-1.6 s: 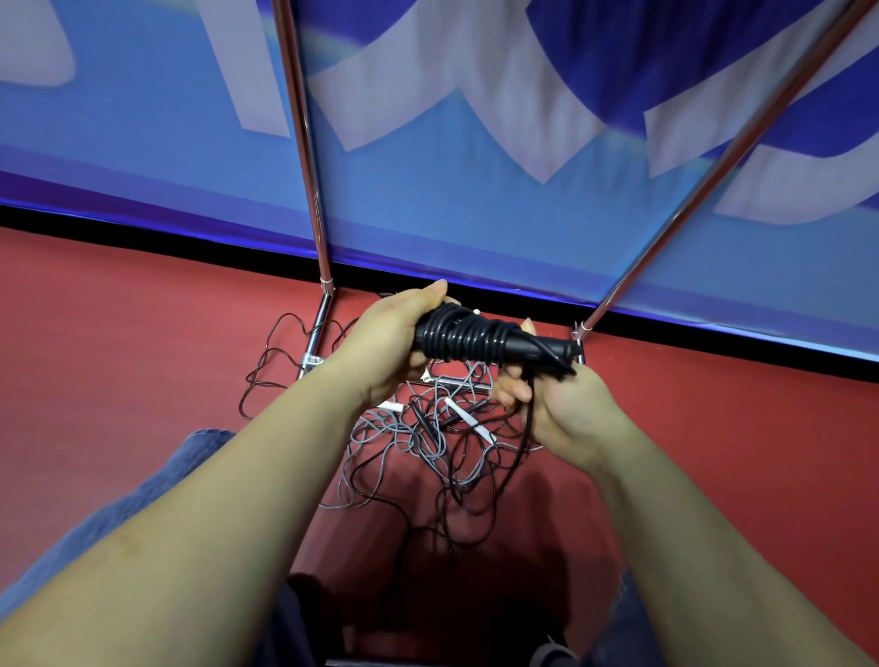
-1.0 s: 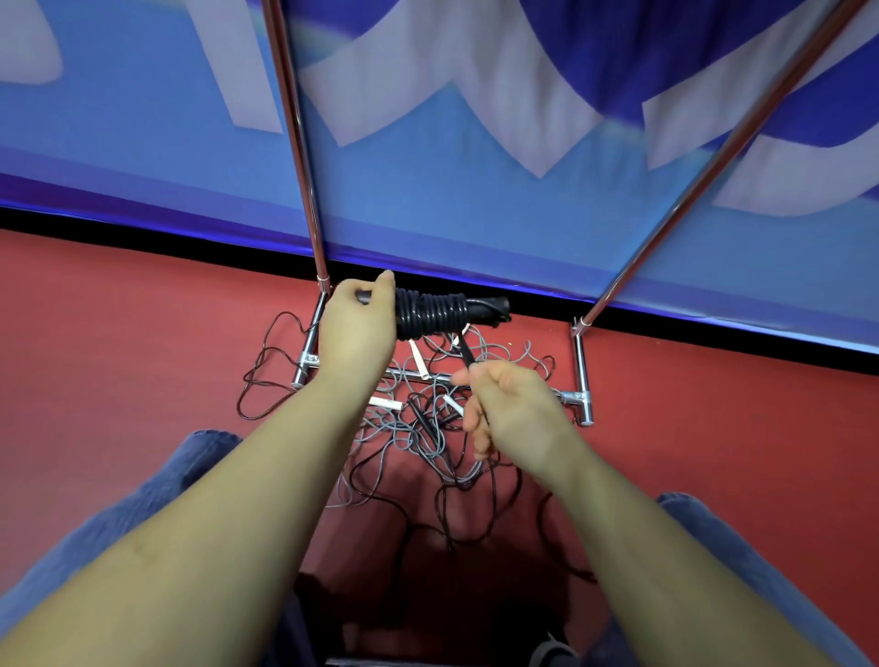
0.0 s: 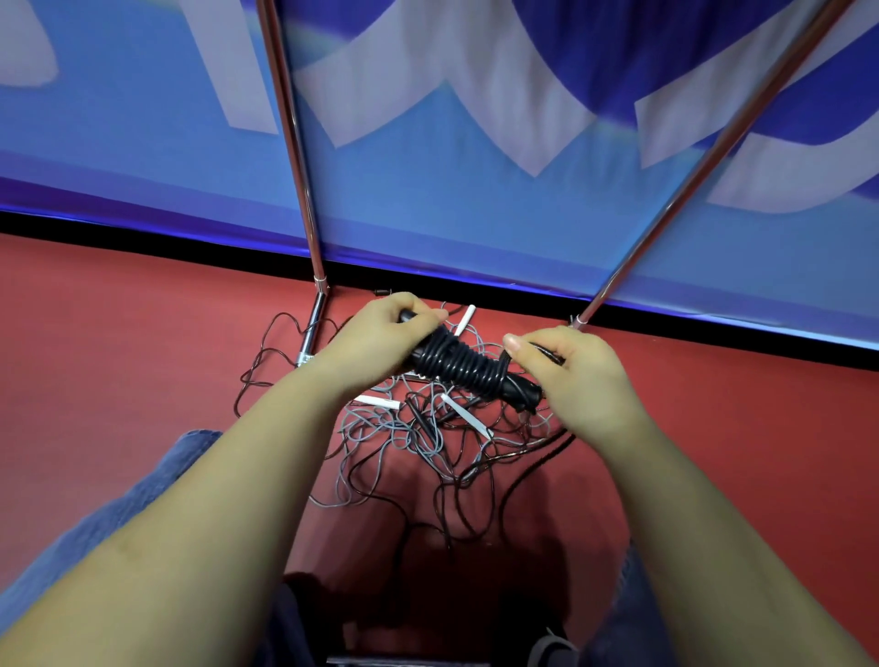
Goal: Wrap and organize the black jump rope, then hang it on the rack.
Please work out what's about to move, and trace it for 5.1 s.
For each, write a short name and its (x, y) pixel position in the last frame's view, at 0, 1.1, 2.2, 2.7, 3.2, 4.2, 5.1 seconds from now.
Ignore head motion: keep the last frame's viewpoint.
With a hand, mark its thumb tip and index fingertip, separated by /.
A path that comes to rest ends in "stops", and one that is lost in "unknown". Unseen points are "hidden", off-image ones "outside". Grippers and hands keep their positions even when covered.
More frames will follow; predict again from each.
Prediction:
black jump rope: (464, 364) (468, 324) (475, 354) (463, 329) (440, 346) (493, 411) (432, 315)
left hand: (447, 307)/(432, 331) (432, 274)/(431, 299) (486, 396)/(468, 367) (481, 350)/(458, 317) (440, 374)/(426, 327) (484, 446)/(507, 401) (446, 343)/(420, 316)
right hand: (504, 336)/(507, 362) (519, 317)/(492, 359) (505, 327)/(516, 376) (485, 363)/(492, 395) (454, 385)/(480, 406) (501, 374)/(515, 396) (487, 341)/(496, 380)

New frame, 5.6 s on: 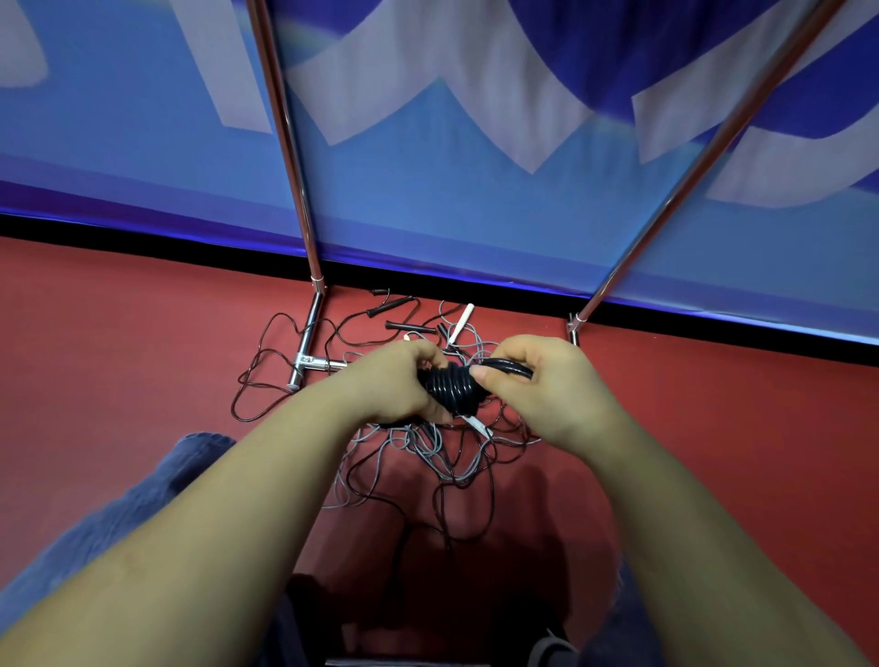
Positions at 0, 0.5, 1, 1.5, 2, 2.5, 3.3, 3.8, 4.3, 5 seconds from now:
black jump rope: (450, 388) (478, 415) (476, 393) (493, 350) (482, 339) (471, 351) (460, 387) (453, 375) (446, 375) (455, 372)
left hand: (448, 424)/(448, 377) (461, 450)/(480, 400) (457, 435)/(480, 386) (480, 383)/(501, 356) (487, 364)/(483, 348) (488, 381)/(473, 342) (505, 369)/(504, 359) (483, 337)/(489, 325) (484, 348)/(467, 327) (500, 398)/(462, 357)
right hand: (471, 367)/(494, 387) (477, 374)/(521, 409) (494, 351)/(533, 385) (530, 323)/(534, 347) (509, 303)/(484, 335) (498, 329)/(504, 371) (487, 324)/(475, 347) (500, 349)/(487, 342) (493, 330)/(497, 338) (465, 360)/(480, 367)

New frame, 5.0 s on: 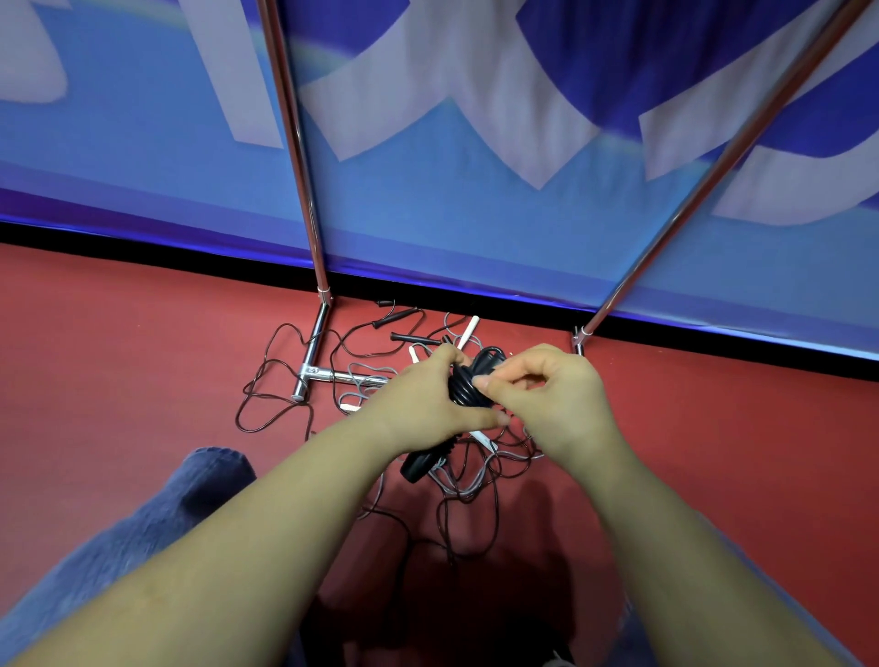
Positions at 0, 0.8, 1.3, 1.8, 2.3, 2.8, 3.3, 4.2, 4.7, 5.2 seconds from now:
black jump rope: (464, 389) (463, 414) (465, 415) (458, 439) (460, 409) (452, 425) (464, 403) (459, 402) (478, 405) (482, 425)
left hand: (509, 416)/(470, 374) (511, 372)/(508, 374) (506, 368)/(513, 388) (518, 408)/(502, 418) (494, 442)/(477, 403) (469, 463)/(484, 412) (500, 450)/(497, 399) (495, 348)/(493, 371) (494, 343)/(517, 353) (510, 354)/(504, 374)
right hand: (474, 378)/(489, 385) (517, 338)/(514, 307) (509, 340)/(495, 334) (508, 338)/(497, 369) (474, 406)/(490, 398) (446, 442)/(502, 444) (485, 385)/(510, 412) (482, 366)/(493, 338) (505, 343)/(513, 356) (505, 348)/(509, 364)

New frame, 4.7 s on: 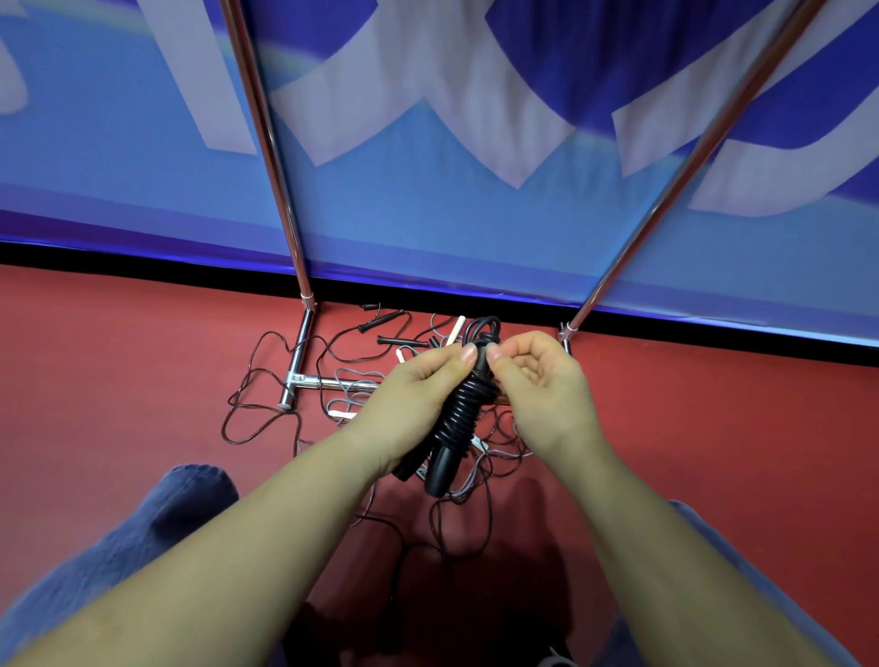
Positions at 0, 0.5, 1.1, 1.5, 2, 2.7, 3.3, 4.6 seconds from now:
black jump rope: (460, 410) (464, 429) (490, 421) (496, 418) (519, 414) (506, 434) (473, 396) hidden
left hand: (474, 347)/(497, 356) (490, 358)/(486, 377) (482, 350)/(484, 366) (465, 348)/(470, 349) (464, 338)/(487, 342) (480, 375)/(469, 376) (418, 327)/(414, 362) unknown
right hand: (485, 346)/(493, 359) (485, 351)/(489, 367) (478, 342)/(457, 354) (478, 343)/(463, 378) (485, 338)/(466, 378) (468, 341)/(458, 387) (425, 397)/(460, 356) unknown

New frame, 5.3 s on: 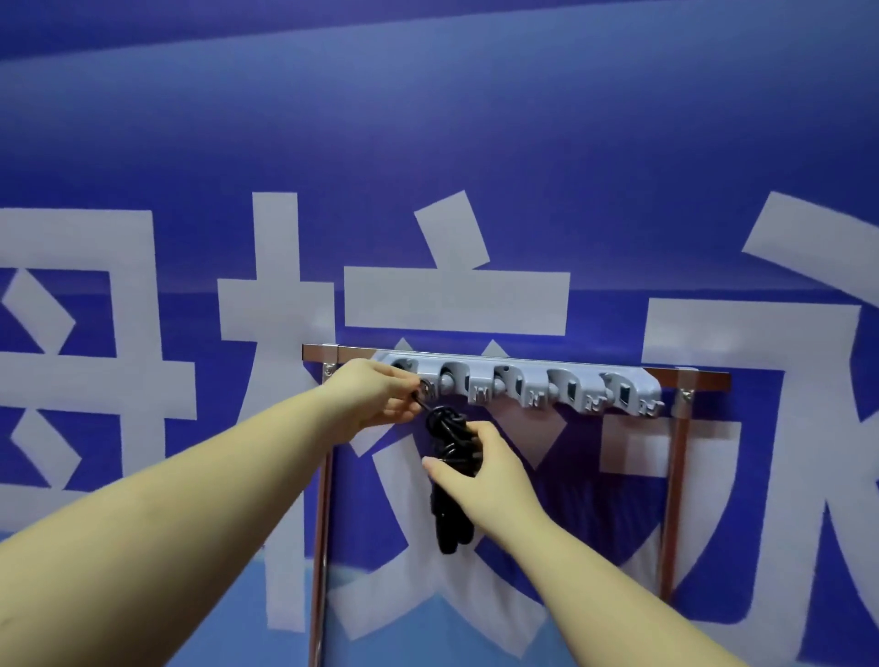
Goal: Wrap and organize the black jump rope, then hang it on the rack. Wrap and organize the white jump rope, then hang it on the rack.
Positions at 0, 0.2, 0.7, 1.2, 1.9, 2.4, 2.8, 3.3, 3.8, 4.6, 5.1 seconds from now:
black jump rope: (453, 461) (404, 452) (382, 443) (381, 454) (339, 485) stops
left hand: (420, 382)/(426, 388) (384, 373)/(386, 377) (368, 377)/(366, 380) (368, 389)/(371, 390) (397, 518)/(408, 448) (419, 613)/(415, 510) (439, 634)/(429, 572) outside outside outside outside
right hand: (424, 458)/(452, 426) (388, 445)/(410, 418) (374, 438)/(394, 415) (374, 445)/(395, 425) (438, 569)/(456, 461) (477, 650)/(492, 504) outside/(469, 589) outside outside outside outside

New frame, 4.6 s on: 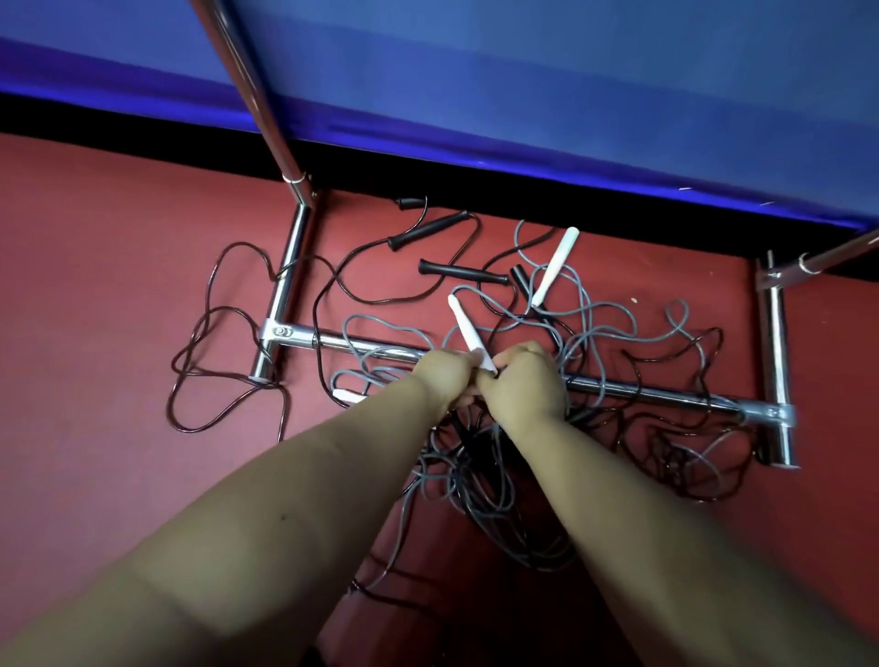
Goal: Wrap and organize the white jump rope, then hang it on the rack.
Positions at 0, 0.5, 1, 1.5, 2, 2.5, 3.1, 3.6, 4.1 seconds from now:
white jump rope with grey cord: (474, 338) (554, 397) hidden hidden hidden hidden hidden hidden hidden
left hand: (479, 355)/(488, 374) (565, 418)/(582, 402) unknown
right hand: (484, 359)/(497, 358) (617, 480)/(631, 417) unknown

